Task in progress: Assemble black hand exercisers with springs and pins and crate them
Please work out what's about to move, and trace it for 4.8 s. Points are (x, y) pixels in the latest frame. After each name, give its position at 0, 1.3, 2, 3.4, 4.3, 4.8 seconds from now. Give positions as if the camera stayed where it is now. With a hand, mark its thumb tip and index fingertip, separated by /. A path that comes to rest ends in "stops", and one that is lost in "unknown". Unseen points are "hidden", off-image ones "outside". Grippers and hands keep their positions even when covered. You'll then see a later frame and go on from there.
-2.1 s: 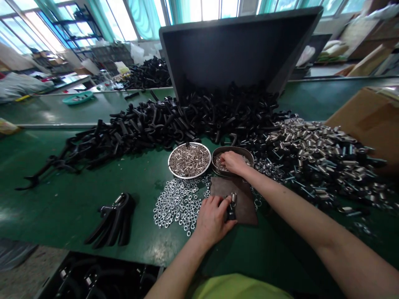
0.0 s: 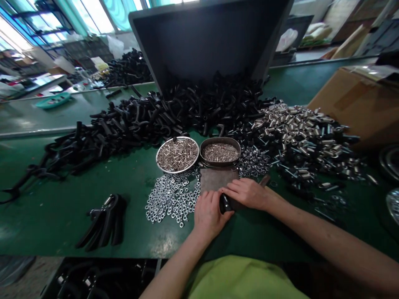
black exerciser handle with spring: (225, 203) (224, 201) (207, 205) hidden (228, 224) (217, 229)
wooden-handled hammer: (292, 208) (267, 210) (296, 216) stops
left hand: (232, 211)/(225, 194) (231, 209)/(221, 196) (194, 190)/(212, 192) (169, 127)/(171, 130) (227, 216)/(208, 197) (219, 214)/(204, 196)
right hand: (230, 193)/(223, 192) (254, 204)/(242, 193) (247, 203)/(240, 190) (229, 189)/(227, 192) (227, 202)/(221, 205) (218, 210)/(212, 205)

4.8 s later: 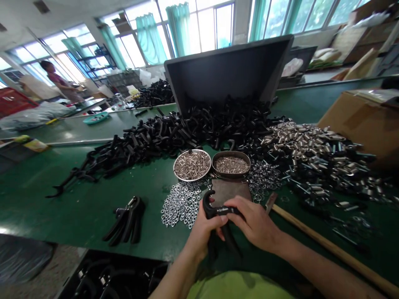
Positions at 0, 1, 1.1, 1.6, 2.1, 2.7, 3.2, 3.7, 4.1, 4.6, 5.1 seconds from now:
black exerciser handle with spring: (227, 232) hidden hidden (212, 217) (229, 228) (235, 226) (238, 240) (234, 219) stops
black hooked exerciser handle: (209, 214) (189, 214) (190, 214) (193, 214) (215, 216) (218, 212) (221, 218) (219, 213) stops
left hand: (229, 217)/(215, 202) (204, 215)/(188, 200) (205, 216)/(189, 199) (209, 218)/(193, 198) (228, 230)/(218, 194) (234, 223)/(217, 188) (241, 233)/(223, 196) (223, 194)/(219, 184) (193, 170)/(195, 172) (201, 175)/(203, 170) (219, 203)/(221, 202)
right hand: (228, 213)/(223, 209) (211, 177)/(208, 176) (209, 179)/(208, 178) (211, 184)/(210, 183) (232, 209)/(232, 209) (231, 195)/(229, 203) (227, 212)/(230, 216) (225, 190)/(230, 194) (197, 168)/(198, 170) (216, 170)/(215, 171) (232, 188)/(225, 186)

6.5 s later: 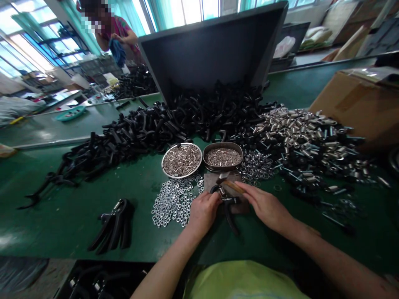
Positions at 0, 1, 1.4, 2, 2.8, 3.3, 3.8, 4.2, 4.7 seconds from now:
black exerciser handle with spring: (229, 213) (228, 215) (225, 212) (217, 207) stops
black hooked exerciser handle: (214, 195) (214, 203) (214, 197) (233, 209) stops
wooden-handled hammer: (262, 202) (275, 223) (306, 229) (302, 223) (296, 217) stops
small slim metal tool: hidden hidden hidden hidden hidden hidden (243, 173) (232, 185) (229, 188)
left hand: (219, 200)/(218, 201) (217, 209)/(213, 201) (216, 207)/(221, 197) (238, 226)/(231, 208) (219, 160)/(219, 159) (216, 156)/(217, 155) (216, 190)/(217, 193) stops
right hand: (246, 193)/(236, 183) (258, 216)/(243, 201) (285, 217)/(273, 201) (240, 168)/(236, 167) (228, 153)/(225, 153) (229, 150)/(226, 147) (238, 172)/(238, 175) (227, 184)/(227, 188) (223, 190)/(224, 193)

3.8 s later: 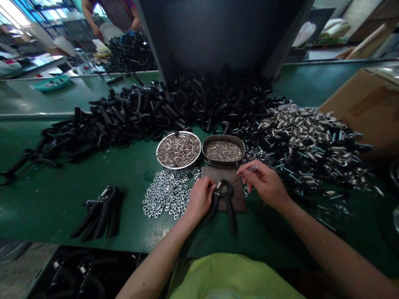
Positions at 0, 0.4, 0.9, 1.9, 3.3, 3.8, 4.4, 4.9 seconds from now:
small slim metal tool: (247, 172) (234, 183) (231, 187) (243, 158) hidden hidden hidden hidden
left hand: (214, 186)/(214, 188) (213, 186)/(214, 189) (212, 186)/(214, 189) (214, 186)/(214, 189) (222, 195)/(222, 196) stops
right hand: (242, 170)/(241, 173) (228, 182)/(228, 185) (223, 188)/(224, 191) (239, 152)/(239, 156) (229, 153)/(227, 152) (225, 179)/(224, 181) (223, 179)/(222, 181) (241, 187)/(236, 183)

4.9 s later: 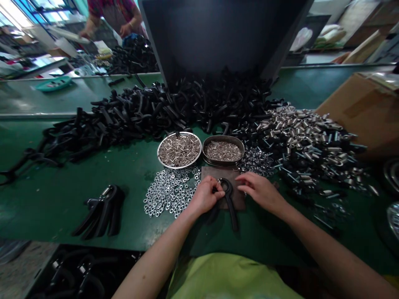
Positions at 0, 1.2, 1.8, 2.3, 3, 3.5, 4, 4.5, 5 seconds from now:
wooden-handled hammer: hidden (311, 230) (284, 207) (269, 212) hidden hidden (293, 221) stops
small slim metal tool: hidden hidden hidden hidden hidden hidden (246, 186) (240, 190) (240, 181)
left hand: (222, 193)/(222, 193) (223, 195)/(223, 195) (224, 194)/(225, 194) (224, 194)/(224, 196) (216, 207)/(220, 208) stops
right hand: (240, 186)/(235, 182) (294, 219)/(292, 212) (262, 194)/(252, 177) (253, 199)/(243, 188) (236, 161)/(232, 161) (222, 143)/(223, 138) (236, 186)/(236, 188) (230, 188)/(231, 190) (233, 178)/(235, 181)

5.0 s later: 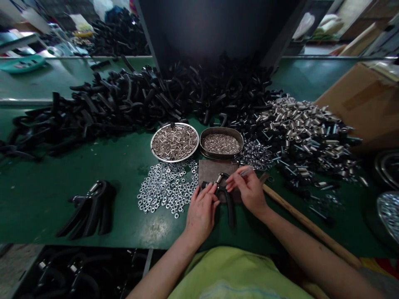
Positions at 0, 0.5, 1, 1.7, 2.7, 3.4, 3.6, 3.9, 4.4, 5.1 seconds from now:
black exerciser handle with spring: (216, 194) (216, 194) (216, 195) (217, 196) (215, 197) (214, 196) (213, 195) (158, 182) hidden hidden
black hooked exerciser handle: (229, 201) (230, 202) (230, 204) (230, 200) (230, 202) (230, 200) (229, 201) (175, 186) (103, 217) hidden
wooden-handled hammer: (299, 217) (299, 217) (299, 217) hidden (300, 221) (283, 212) (268, 205) (277, 205) (288, 206) (298, 204)
small slim metal tool: (242, 174) (232, 178) (223, 172) hidden hidden hidden hidden hidden hidden hidden
left hand: (215, 201)/(218, 202) (215, 201)/(219, 201) (215, 201)/(218, 200) (224, 189)/(223, 190) (220, 198)/(213, 189) (215, 201)/(213, 198) (217, 201)/(213, 198) (162, 186)/(161, 184) (103, 175)/(102, 171) (215, 119)/(212, 120)
right hand: (234, 172)/(236, 175) (224, 179)/(226, 180) (218, 173)/(221, 177) (228, 150)/(225, 143) (297, 213)/(285, 191) (262, 197)/(250, 179) (254, 192)/(244, 177) unknown

